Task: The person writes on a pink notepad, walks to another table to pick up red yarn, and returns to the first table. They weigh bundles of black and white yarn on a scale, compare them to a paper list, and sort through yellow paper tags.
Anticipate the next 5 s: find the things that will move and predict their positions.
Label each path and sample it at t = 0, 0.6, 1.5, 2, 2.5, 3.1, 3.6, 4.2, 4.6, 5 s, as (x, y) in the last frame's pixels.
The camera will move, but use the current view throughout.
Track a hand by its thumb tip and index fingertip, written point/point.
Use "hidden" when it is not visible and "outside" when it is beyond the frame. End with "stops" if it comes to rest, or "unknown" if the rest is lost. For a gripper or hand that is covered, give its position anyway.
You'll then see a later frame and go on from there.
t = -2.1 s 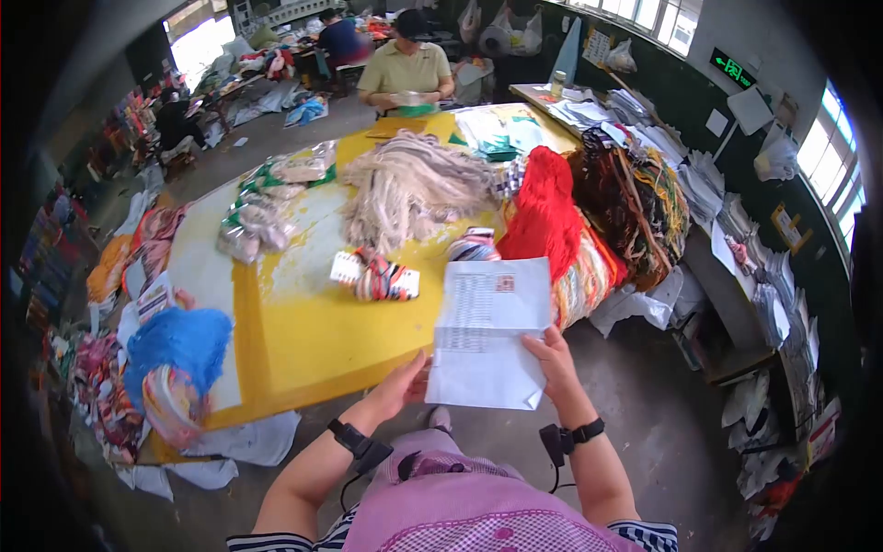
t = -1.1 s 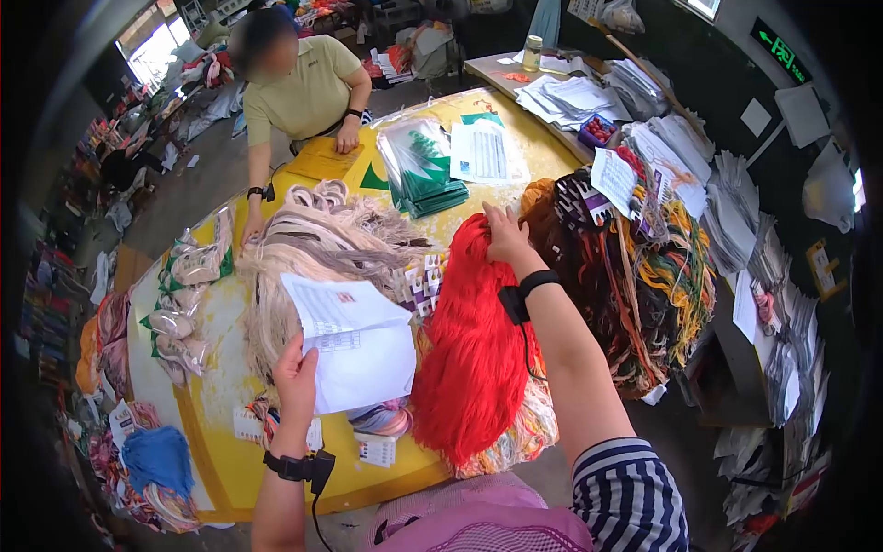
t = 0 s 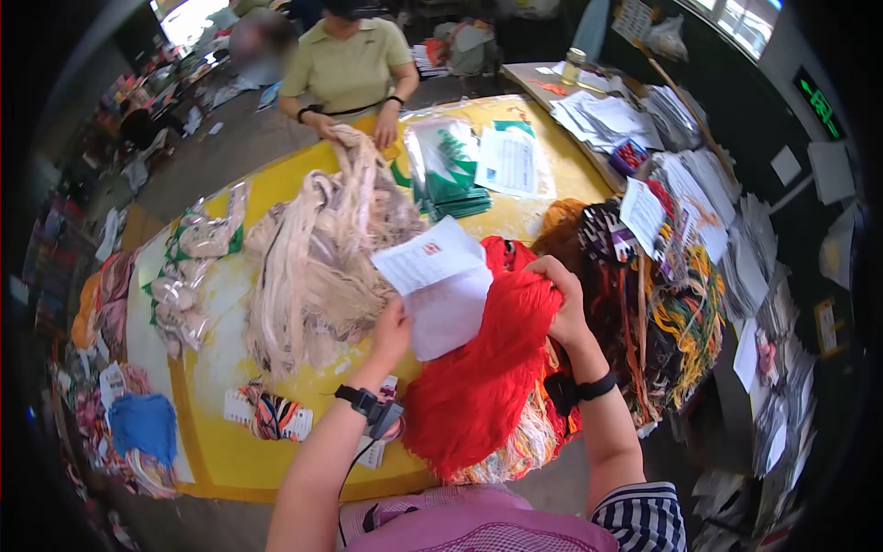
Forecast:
white printed paper sheet: (439, 286) (408, 306) hidden hidden hidden hidden hidden hidden hidden hidden
large red yarn bundle: (483, 370) (447, 395) hidden hidden hidden hidden hidden hidden hidden hidden
left hand: (410, 316)/(410, 294) (311, 456)/(316, 447) outside outside unknown
right hand: (517, 306)/(526, 278) (458, 362)/(453, 342) (286, 523)/(288, 516) outside outside unknown

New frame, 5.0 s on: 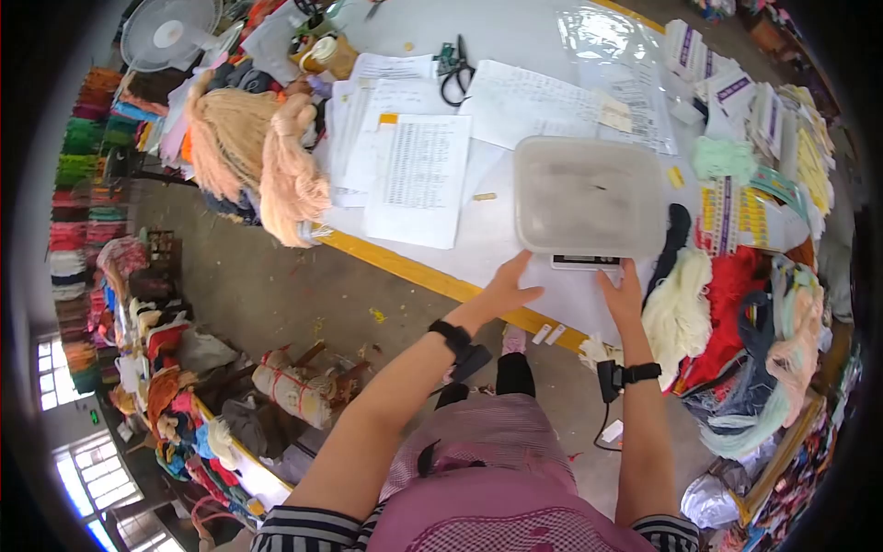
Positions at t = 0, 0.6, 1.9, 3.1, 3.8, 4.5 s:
left hand: (542, 289)/(535, 245) (506, 294)/(511, 262) (418, 234)/(404, 192) (418, 233)/(402, 190) (406, 243)/(401, 213) (408, 242)/(398, 198)
right hand: (598, 274)/(619, 254) (586, 277)/(602, 268) (592, 292)/(610, 279) (586, 321)/(621, 277) unknown

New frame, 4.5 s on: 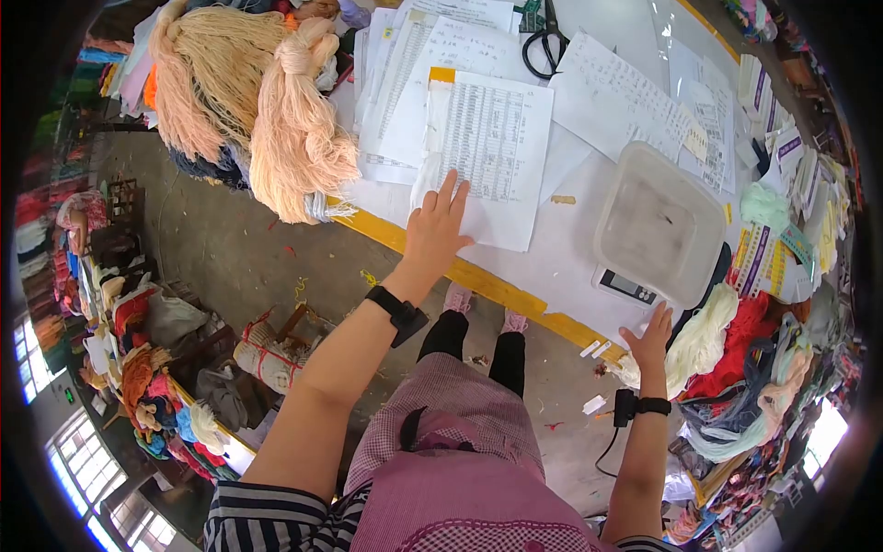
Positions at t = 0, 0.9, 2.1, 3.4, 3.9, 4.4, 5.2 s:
dark teal-black yarn skein: (720, 269) (720, 269) (733, 331) (710, 548) (746, 522) (796, 458) (840, 370)
left hand: (466, 241)/(464, 185) (463, 238)/(470, 183) (516, 325)/(532, 301) (710, 540)/(706, 535) (748, 508)/(745, 507) (801, 432)/(801, 428) (842, 367)/(845, 350)

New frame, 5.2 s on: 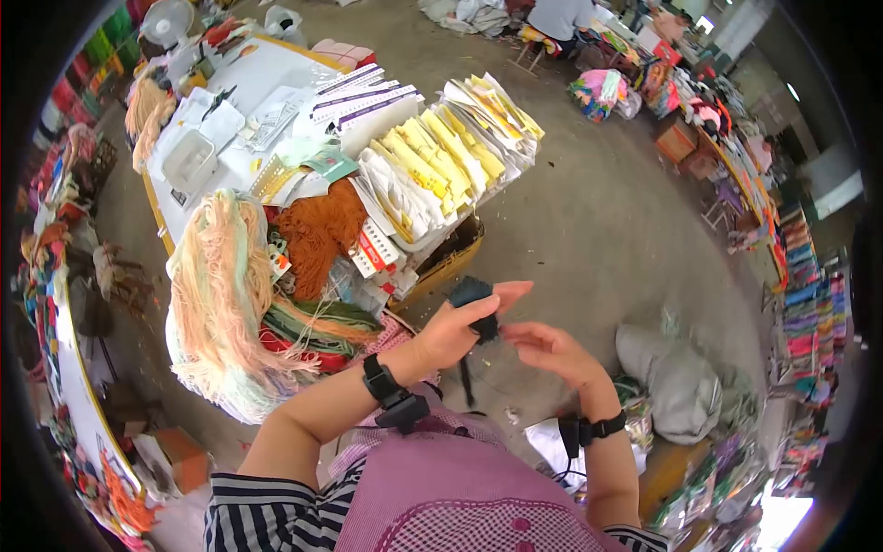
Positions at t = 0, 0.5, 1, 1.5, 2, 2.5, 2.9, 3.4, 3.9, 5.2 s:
dark teal-black yarn skein: (475, 306) (423, 240) (401, 194) (388, 181) (373, 192) (378, 189) (376, 189) (386, 189) (381, 187) (383, 198)
stack of yellow paper tags: (435, 163) (435, 163) (426, 155) (418, 159) (407, 166) (405, 170) (405, 172) (404, 168) (399, 169) (399, 175)
left hand: (492, 300)/(514, 271) (404, 230)/(457, 217) (429, 182)/(433, 182) (412, 170)/(408, 161) (396, 183)/(391, 173) (402, 182)/(394, 162) (402, 181)/(393, 163) (398, 179)/(404, 160) (406, 179)/(404, 166) (398, 189)/(406, 179)
right hand: (521, 354)/(507, 329) (460, 190)/(463, 176) (438, 195)/(444, 190) (421, 209)/(417, 187) (423, 211)/(415, 182) (426, 207)/(430, 181) (431, 201)/(439, 175) (448, 188)/(444, 174) (431, 203)/(423, 184) (438, 214)/(423, 202)

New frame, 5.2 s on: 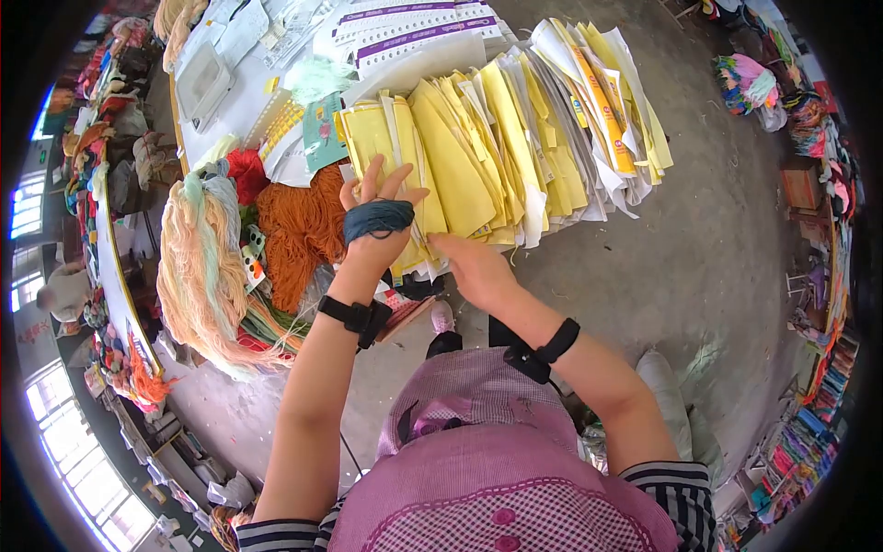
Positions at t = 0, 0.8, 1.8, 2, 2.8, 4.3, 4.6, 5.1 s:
left hand: (404, 205)/(421, 189) (401, 205)/(417, 188) (402, 202)/(415, 162) (404, 196)/(419, 163) (432, 211)/(431, 192) (401, 213)/(425, 188) stops
right hand: (452, 259)/(436, 236) (480, 239)/(488, 200) (463, 241)/(481, 192) (441, 253)/(452, 208) (434, 259)/(439, 231) (426, 248)/(436, 217) (483, 216)/(502, 182) (470, 234)/(482, 190)

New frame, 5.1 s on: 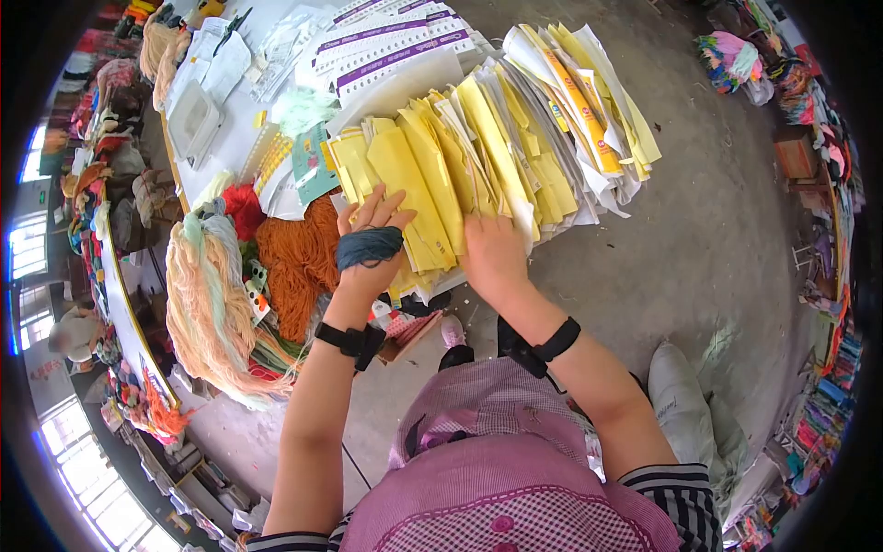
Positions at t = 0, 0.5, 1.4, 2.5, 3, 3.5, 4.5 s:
dark teal-black yarn skein: (368, 247) (368, 247) (368, 249) (364, 243) (359, 241) (359, 243) (345, 254)
left hand: (393, 235)/(413, 214) (403, 231)/(411, 201) (397, 236)/(409, 206) (402, 225)/(384, 174) (393, 226)/(378, 175) (392, 226)/(381, 177) (372, 229)/(382, 212)
right hand: (463, 251)/(470, 207) (458, 267)/(443, 238) (452, 246)/(460, 203) (451, 258)/(478, 205) (423, 241)/(437, 222) (434, 259)/(446, 219) (430, 245)/(424, 236)

